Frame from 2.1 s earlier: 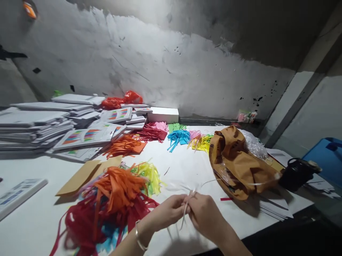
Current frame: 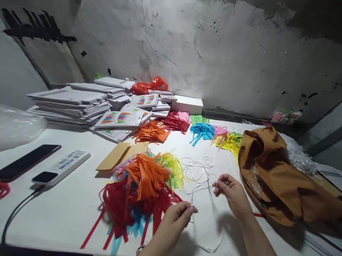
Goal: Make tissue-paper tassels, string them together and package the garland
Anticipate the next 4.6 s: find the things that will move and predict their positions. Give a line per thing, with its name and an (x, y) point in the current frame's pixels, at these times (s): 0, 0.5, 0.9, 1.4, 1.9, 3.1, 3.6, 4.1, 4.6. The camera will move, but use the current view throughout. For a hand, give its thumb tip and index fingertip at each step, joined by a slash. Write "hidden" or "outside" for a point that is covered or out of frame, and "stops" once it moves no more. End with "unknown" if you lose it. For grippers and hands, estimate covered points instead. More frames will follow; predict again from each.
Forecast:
white ribbon string: (199, 178) (206, 185) (205, 186) (208, 184) (206, 184) (207, 185) stops
thin metal needle: (198, 220) (210, 219) (204, 219) (199, 219) (195, 217) (201, 225) (200, 235) (196, 228) (204, 227)
left hand: (196, 207)/(198, 214) (204, 219)/(200, 230) (199, 216)/(190, 231) (196, 219)/(197, 225) (195, 221)/(198, 222) (203, 228)/(201, 236) (202, 231)/(195, 241) (197, 221)/(194, 231) (209, 230)/(211, 218)
right hand: (216, 179)/(217, 183) (215, 226)/(212, 206) (225, 213)/(220, 199) (206, 232)/(199, 232) (203, 238)/(197, 235) (202, 239)/(195, 241) (205, 237)/(200, 241) (208, 240)/(205, 249) (210, 232)/(208, 236)

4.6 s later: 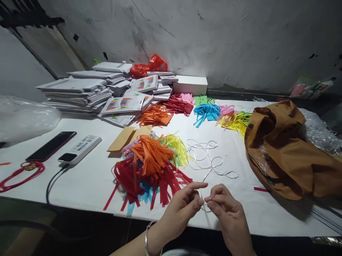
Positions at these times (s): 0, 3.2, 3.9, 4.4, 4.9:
white ribbon string: (208, 162) (197, 142) (195, 146) (203, 145) (209, 147)
thin metal needle: (202, 197) hidden hidden (187, 158) (191, 162)
green paper tassel: hidden (158, 152) (161, 143) (172, 183) (176, 185)
yellow paper tassel: (177, 150) (149, 180) (152, 178) stops
orange paper tassel: (150, 154) (132, 155) (123, 157) stops
left hand: (206, 200)/(209, 190) (115, 154)/(117, 137) (141, 159)/(148, 154) (176, 165)/(180, 161) (184, 168)/(186, 162)
right hand: (207, 202)/(206, 205) (170, 179)/(164, 179) (181, 131)/(176, 131) (195, 161)/(189, 159) (196, 167)/(191, 165)

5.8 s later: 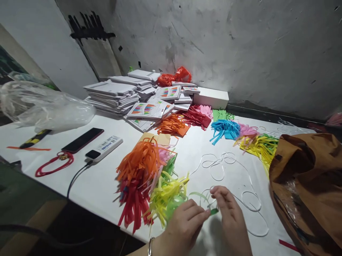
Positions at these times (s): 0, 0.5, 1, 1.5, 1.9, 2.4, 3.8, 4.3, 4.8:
thin metal needle: (211, 204) (205, 198) (200, 192) (202, 193) (200, 198) hidden hidden hidden (208, 192)
green paper tassel: (179, 210) (225, 225) (213, 231) stops
yellow paper tassel: (166, 197) (167, 189) (188, 208) (187, 213) (186, 216) (186, 218) (184, 229) stops
pink paper tassel: (164, 156) (164, 156) (164, 156) (164, 156) (164, 156) (164, 156) (170, 153) (158, 101) (193, 208)
left hand: (205, 220)/(215, 216) (183, 184)/(186, 186) (199, 192)/(194, 194) (198, 194)/(194, 194) (196, 198)/(196, 202) (195, 204)/(198, 209) (173, 142)/(171, 139) (148, 87)/(150, 91) (210, 197)/(200, 191)
right hand: (219, 193)/(215, 198) (253, 197)/(250, 196) (203, 198)/(199, 200) (205, 200)/(201, 203) (205, 207)/(199, 206) (202, 207)/(198, 202) unknown

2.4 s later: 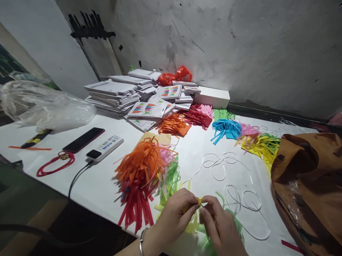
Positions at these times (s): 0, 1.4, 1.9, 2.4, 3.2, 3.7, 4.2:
thin metal needle: hidden hidden hidden (209, 193) (208, 193) (201, 192) (202, 194)
yellow paper tassel: (188, 219) (187, 231) stops
pink paper tassel: (166, 156) (169, 154) (154, 97) (198, 213) (197, 208) (201, 206) (199, 206)
left hand: (197, 204)/(200, 209) (174, 142)/(171, 139) (148, 86)/(150, 90) (211, 198)/(202, 192) (203, 198)/(202, 201) (203, 204)/(203, 209) (199, 204)/(202, 209)

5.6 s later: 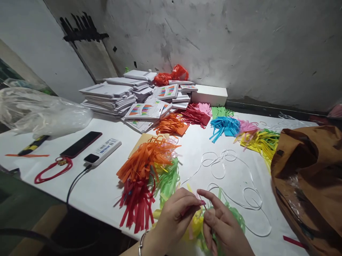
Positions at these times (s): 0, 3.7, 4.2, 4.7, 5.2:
white ribbon string: (232, 179) (214, 172) (218, 176) (222, 173) (223, 174)
thin metal needle: (203, 201) hidden hidden (184, 193) hidden
pink paper tassel: (195, 208) (183, 176) stops
red paper tassel: (138, 208) (149, 202) (159, 220) (166, 218) (169, 215)
left hand: (196, 208)/(203, 208) (147, 200)/(149, 200) (168, 200)/(175, 198) (178, 197)/(179, 195) (180, 206)/(186, 206)
right hand: (204, 209)/(195, 193) (183, 194)/(182, 199) (175, 194)/(173, 199) (187, 205)/(183, 204) (186, 201)/(185, 201)

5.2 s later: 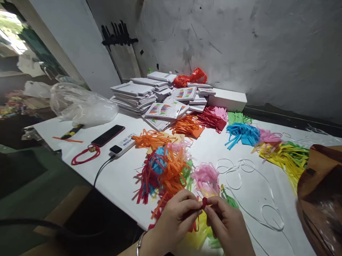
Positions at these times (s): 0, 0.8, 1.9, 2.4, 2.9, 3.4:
white ribbon string: (247, 185) (234, 174) (243, 180) (249, 185) (248, 183) (247, 182)
red paper tassel: (191, 217) (162, 209) (189, 238) stops
blue paper tassel: (157, 163) (157, 163) (175, 169) (197, 214) (199, 210) (199, 211)
left hand: (199, 210)/(205, 211) (207, 229)/(213, 224) (173, 157)/(176, 153) (199, 200)/(199, 197) (201, 198)/(199, 196) (200, 197)/(198, 195)
right hand: (206, 205)/(203, 205) (232, 191)/(229, 190) unknown

